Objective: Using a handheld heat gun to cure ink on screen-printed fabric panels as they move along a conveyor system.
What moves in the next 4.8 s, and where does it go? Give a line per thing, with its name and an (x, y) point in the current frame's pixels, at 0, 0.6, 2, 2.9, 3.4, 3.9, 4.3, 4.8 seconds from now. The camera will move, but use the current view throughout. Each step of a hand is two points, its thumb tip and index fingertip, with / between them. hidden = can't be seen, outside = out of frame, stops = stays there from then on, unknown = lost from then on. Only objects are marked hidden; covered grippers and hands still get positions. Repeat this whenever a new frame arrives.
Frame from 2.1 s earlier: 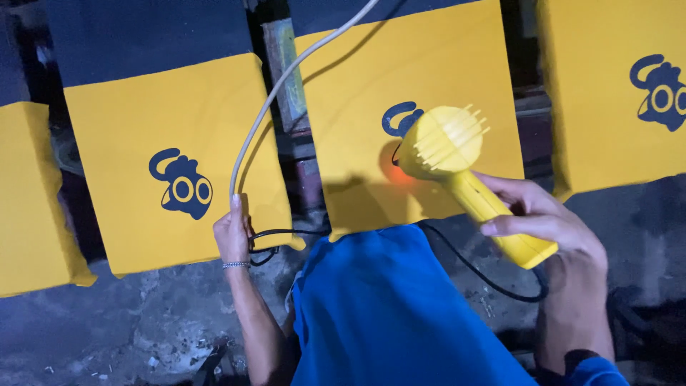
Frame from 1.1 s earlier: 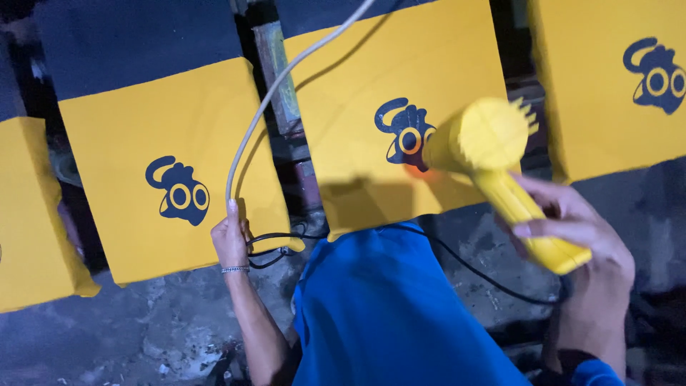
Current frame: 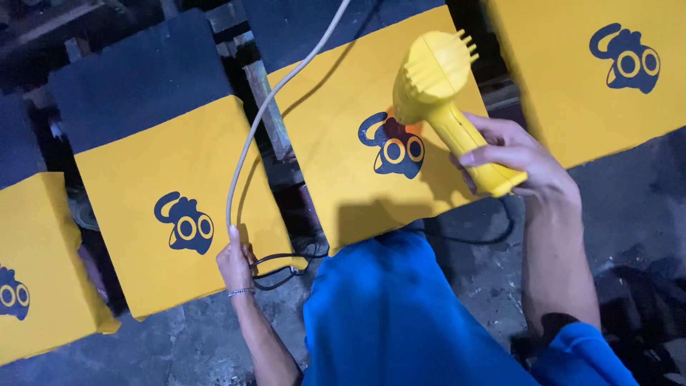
yellow heat gun: (442, 107) (433, 120) (397, 128) (393, 104) (426, 134) (399, 100) (427, 156) (433, 112)
right hand: (463, 163)/(433, 124) (462, 173)/(431, 131) (426, 178)/(398, 130) (415, 158)/(387, 126) (461, 187)/(426, 138) (421, 153)/(395, 114) (466, 205)/(427, 161) (459, 169)/(432, 137)

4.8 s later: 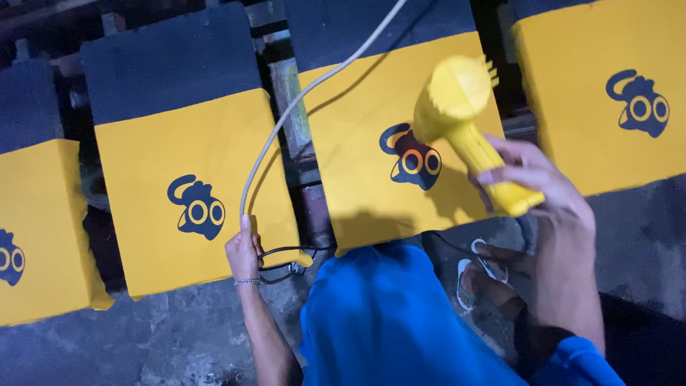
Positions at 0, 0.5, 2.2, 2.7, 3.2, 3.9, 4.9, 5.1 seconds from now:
yellow heat gun: (462, 125) (484, 167) (643, 255) (653, 254) (665, 253) hidden (153, 246) (150, 261)
grey power cable: (297, 99) (294, 100) (506, 103) (505, 104) (439, 87) (188, 90) (83, 168) (68, 164)
left hand: (245, 216)/(254, 249) (246, 216)/(255, 249) (427, 174)/(414, 147) (430, 177)/(412, 147) (393, 180)/(372, 161) (160, 278)/(178, 268) (37, 276)/(45, 271) (30, 275)/(38, 269)
right hand: (483, 182)/(457, 150) (509, 224)/(479, 174) (645, 242)/(666, 228) unknown

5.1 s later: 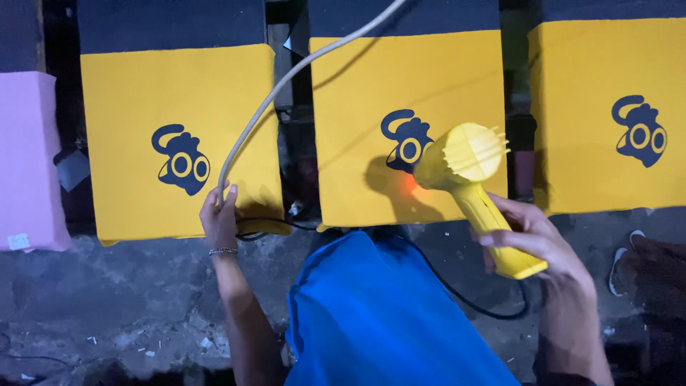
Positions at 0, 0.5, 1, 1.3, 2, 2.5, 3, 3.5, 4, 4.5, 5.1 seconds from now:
yellow heat gun: (468, 186) (447, 167) (442, 180) (440, 171) (472, 173) (480, 168) (465, 138) (451, 119) (471, 116) (440, 127) (456, 93)
grey power cable: (289, 75) (369, 102) (262, 68) (284, 57) (299, 50) (313, 65) (293, 58) (307, 55) (307, 57) (299, 52) (308, 52)
left hand: (233, 188)/(232, 184) (247, 190)/(236, 186) (217, 182)/(237, 196) (210, 182)/(234, 200) (223, 181)/(242, 201) (220, 184)/(238, 202) (218, 185)/(235, 201) stops
right hand: (480, 242)/(459, 199) (451, 229)/(437, 180) (454, 232)/(436, 185) (449, 222)/(433, 180) (477, 223)/(461, 180) (484, 224)/(469, 178) (473, 195)/(454, 151) (466, 175)/(445, 133) (483, 171)/(461, 132) (462, 180)/(432, 140) (471, 149)/(448, 121)

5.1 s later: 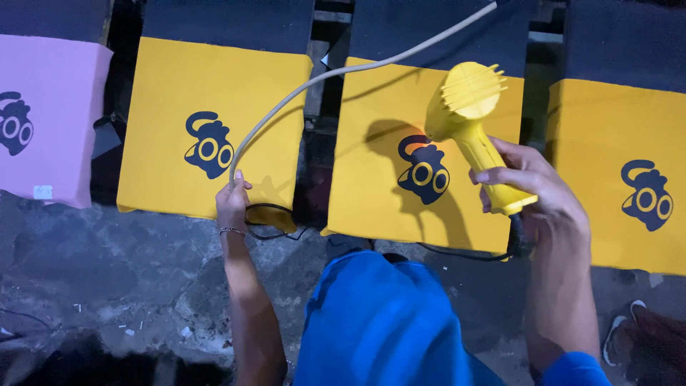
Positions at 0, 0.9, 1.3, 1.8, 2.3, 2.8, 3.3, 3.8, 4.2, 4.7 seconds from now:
yellow heat gun: (472, 127) (459, 206) (454, 201) (394, 175) (186, 171) (163, 166) (161, 169) (139, 162) (139, 144) (153, 150)
grey power cable: (343, 70) (347, 83) (340, 77) (321, 113) (107, 81) (129, 76) (154, 90) (122, 75) (143, 94) (144, 84)
left hand: (239, 171)/(251, 189) (240, 174)/(251, 192) (242, 176)/(253, 193) (167, 189)/(164, 209) outside outside outside/(7, 187) outside/(7, 198) outside outside/(4, 198)
right hand: (477, 179)/(460, 151) (485, 252)/(460, 204) (470, 251)/(448, 207) (391, 245)/(385, 227) (177, 213)/(185, 207) (141, 205)/(163, 191) (134, 210)/(161, 189) (119, 204)/(138, 189) (121, 187)/(145, 175) (137, 188)/(153, 184)

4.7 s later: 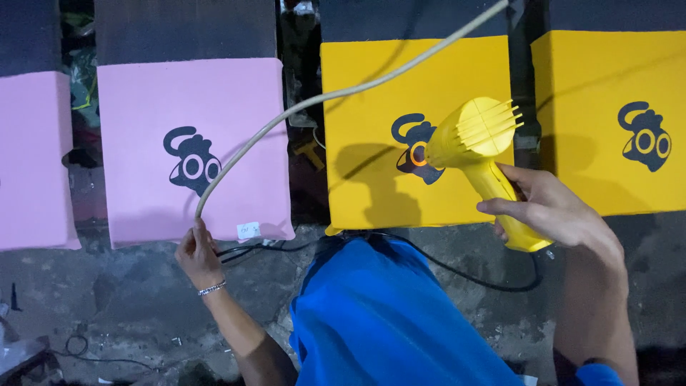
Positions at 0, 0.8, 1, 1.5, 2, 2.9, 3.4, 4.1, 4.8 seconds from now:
yellow heat gun: (482, 161) (475, 132) (468, 113) (491, 135) (494, 149) (487, 198) (456, 173) (453, 133) (444, 107)
grey power cable: (334, 94) (324, 100) (330, 100) (310, 80) (318, 95) (318, 83) (319, 99) (308, 104) (294, 96)
left hand: (198, 223)/(214, 244) (188, 226)/(204, 244) (195, 224)/(212, 245) (196, 218)/(211, 237) (192, 221)/(209, 239) (195, 218)/(212, 237) (190, 234)/(208, 254) (172, 248)/(195, 263) (168, 244)/(192, 264)
right hand: (478, 205)/(474, 198) (473, 179)/(468, 173) (463, 159)/(458, 150) (487, 181)/(480, 174) (495, 190)/(484, 176) (494, 238)/(478, 203) (465, 212)/(451, 189) (457, 173)/(449, 161) (445, 149)/(439, 141)

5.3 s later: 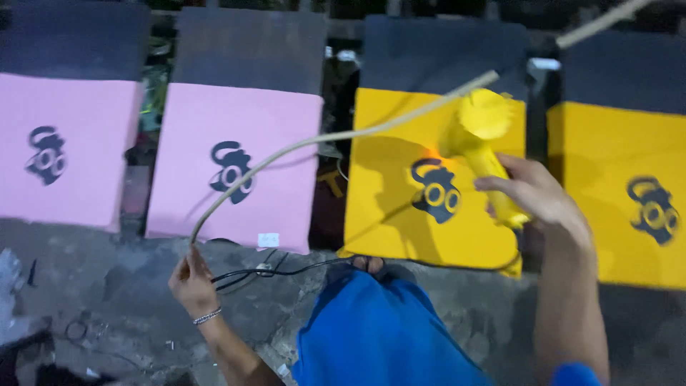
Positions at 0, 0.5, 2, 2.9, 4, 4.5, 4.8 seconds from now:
yellow heat gun: (480, 148) (379, 172) (194, 209) (182, 183) (172, 178) (201, 164) (196, 178)
grey power cable: (327, 137) (283, 137) (124, 112) (132, 124) (135, 119) (136, 116) (122, 106)
left hand: (191, 247)/(208, 267) (110, 250)/(131, 276) outside outside outside outside outside
right hand: (477, 183)/(474, 178) (395, 222)/(380, 204) (175, 247)/(199, 215) (164, 229)/(189, 190) (158, 214)/(181, 184) (184, 204)/(211, 177) (182, 216)/(202, 194)

